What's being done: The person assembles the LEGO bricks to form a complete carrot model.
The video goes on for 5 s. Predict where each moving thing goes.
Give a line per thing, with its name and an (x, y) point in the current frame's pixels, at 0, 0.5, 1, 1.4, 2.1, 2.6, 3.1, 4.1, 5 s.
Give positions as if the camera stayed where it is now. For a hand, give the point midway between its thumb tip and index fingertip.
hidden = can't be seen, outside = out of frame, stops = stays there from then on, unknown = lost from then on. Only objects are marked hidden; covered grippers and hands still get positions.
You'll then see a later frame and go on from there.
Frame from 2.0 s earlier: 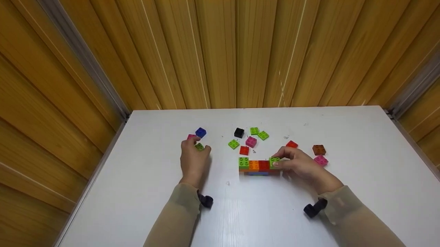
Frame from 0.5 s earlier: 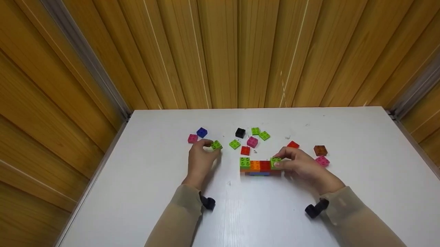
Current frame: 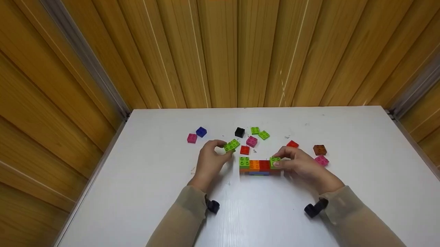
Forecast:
lime green square LEGO brick: (230, 148) (245, 146) (254, 151) (255, 157) (255, 161) stops
left hand: (233, 150) (250, 149) (259, 154) (260, 160) (261, 162) stops
right hand: (276, 164) (276, 164) (277, 164) (277, 164) (276, 164) (277, 164) (276, 164) (303, 141) (332, 160)

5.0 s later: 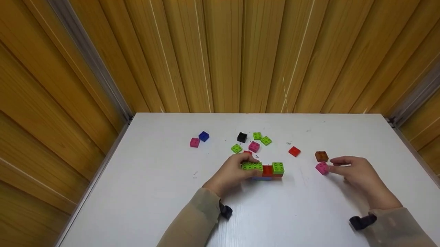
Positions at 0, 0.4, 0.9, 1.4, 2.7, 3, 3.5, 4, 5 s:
pink square LEGO brick: (322, 167) (322, 167) (321, 167) (313, 157) (280, 154) (272, 160) (268, 164) stops
right hand: (334, 166) (330, 170) (326, 168) (318, 159) (286, 157) (278, 163) (274, 166) (273, 168) (267, 168)

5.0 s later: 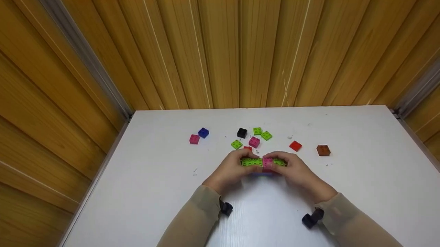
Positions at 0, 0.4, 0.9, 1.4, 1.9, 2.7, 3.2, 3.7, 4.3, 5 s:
pink square LEGO brick: (194, 139) (194, 139) (194, 139) (194, 139) (194, 139) (193, 138) (196, 137) (205, 137) (220, 138) (237, 146)
left hand: (265, 166) (265, 166) (265, 165) (220, 138) (198, 136) (197, 139) (201, 137) (211, 138) (226, 139) (245, 148)

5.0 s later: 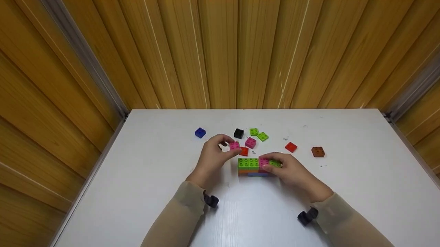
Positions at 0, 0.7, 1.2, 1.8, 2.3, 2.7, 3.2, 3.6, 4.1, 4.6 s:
pink square LEGO brick: (234, 146) (248, 158) stops
left hand: (242, 148) (255, 161) (258, 162) (258, 163) (256, 159) (256, 159) (259, 163) stops
right hand: (264, 165) (264, 165) (264, 165) (265, 165) (264, 165) (264, 165) (265, 164) (271, 158) (315, 143) (324, 149)

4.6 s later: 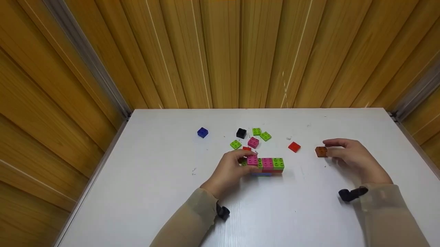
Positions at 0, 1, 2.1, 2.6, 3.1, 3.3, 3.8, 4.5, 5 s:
brown square LEGO brick: (321, 152) (311, 150) (292, 148) (284, 153) (278, 159) (277, 161) stops
right hand: (328, 149) (314, 151) (296, 151) (288, 155) (283, 161) (282, 163) (281, 164) stops

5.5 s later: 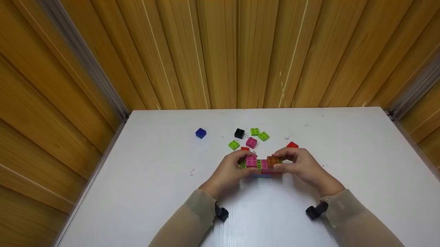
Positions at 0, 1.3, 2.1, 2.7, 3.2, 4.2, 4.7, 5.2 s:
blue square LEGO brick: (201, 133) (201, 133) (202, 132) (213, 130) (223, 129) (253, 145) (262, 157) (263, 161)
left hand: (261, 165) (202, 135) (204, 135) (216, 134) (225, 133) (256, 147) (265, 159) (265, 163)

